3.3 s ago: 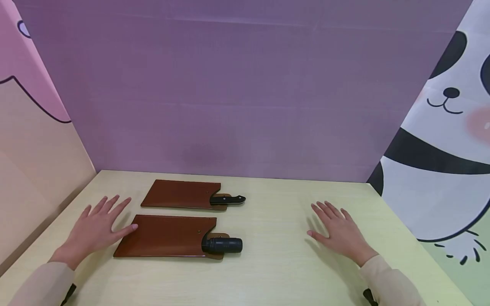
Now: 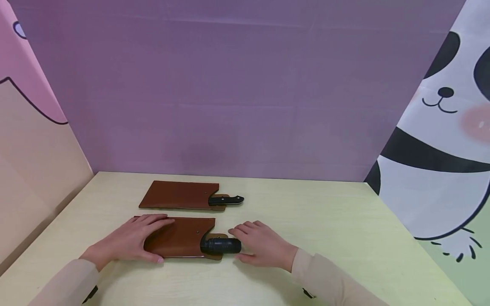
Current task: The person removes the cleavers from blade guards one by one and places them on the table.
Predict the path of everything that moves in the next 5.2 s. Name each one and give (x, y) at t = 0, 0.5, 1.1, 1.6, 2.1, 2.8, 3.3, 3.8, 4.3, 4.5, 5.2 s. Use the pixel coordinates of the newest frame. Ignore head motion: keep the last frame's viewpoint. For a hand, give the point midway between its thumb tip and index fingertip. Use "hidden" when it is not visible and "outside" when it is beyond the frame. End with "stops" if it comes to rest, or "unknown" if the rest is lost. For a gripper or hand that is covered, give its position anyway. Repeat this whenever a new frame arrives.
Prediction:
right hand: (242, 240) (233, 241) (228, 243) (227, 244) (227, 244) (228, 244) (229, 243) (231, 242) (233, 243) stops

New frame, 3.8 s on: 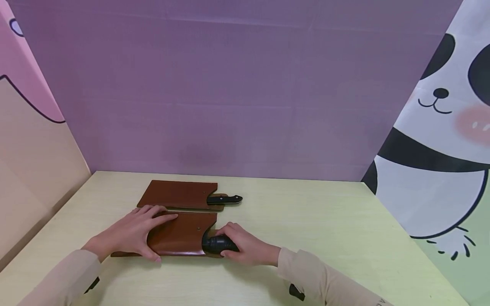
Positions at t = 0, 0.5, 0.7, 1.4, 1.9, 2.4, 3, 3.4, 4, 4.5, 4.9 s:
brown leather blade guard: (172, 234) (173, 235) (173, 236) (172, 235) (171, 234) (171, 234) (167, 234) (166, 234) (163, 235) stops
right hand: (229, 241) (231, 242) (231, 242) (234, 243) (236, 243) (238, 243) (243, 244) (245, 244) (248, 245) (253, 245) (256, 245)

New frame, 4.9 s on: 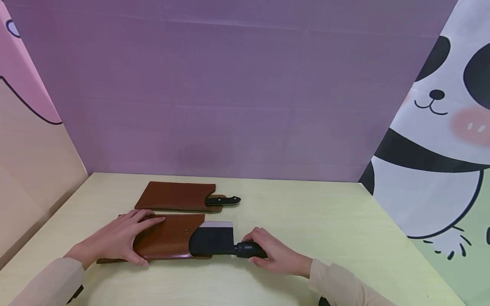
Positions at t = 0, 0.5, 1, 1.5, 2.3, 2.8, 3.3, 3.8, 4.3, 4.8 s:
brown leather blade guard: (158, 237) (157, 237) (155, 238) (153, 238) (150, 238) stops
black cleaver with thick handle: (220, 242) (222, 242) (224, 242) (226, 242) (230, 242) (233, 243) (237, 243) (241, 243) (249, 241) (257, 239)
left hand: (172, 237) (170, 237) (168, 237) (167, 238) (164, 238) stops
right hand: (255, 247) (259, 247) (264, 248) (267, 248) (275, 248) (279, 250) (283, 251) (287, 250) (294, 249) (302, 248)

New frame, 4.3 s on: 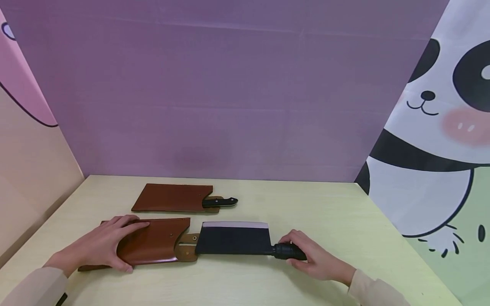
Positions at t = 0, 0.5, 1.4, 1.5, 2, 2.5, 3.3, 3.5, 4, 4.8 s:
brown leather blade guard: (142, 242) (145, 242) (152, 242) (152, 241) (156, 240) (161, 239) stops
black cleaver with thick handle: (246, 241) (254, 239) (267, 239) (269, 238) (275, 239) stops
left hand: (157, 241) (158, 242) (165, 241) (165, 241) (169, 240) (173, 239) stops
right hand: (290, 248) (298, 247) (311, 248) (312, 247) (320, 247) (322, 248) (321, 247) (320, 247) (319, 245) (317, 242)

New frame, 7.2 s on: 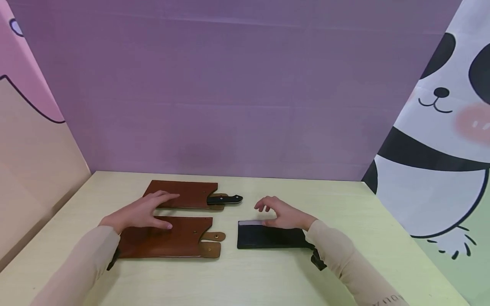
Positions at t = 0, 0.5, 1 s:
left hand: (187, 208) (189, 199) (192, 193)
right hand: (267, 213) (258, 203) (250, 197)

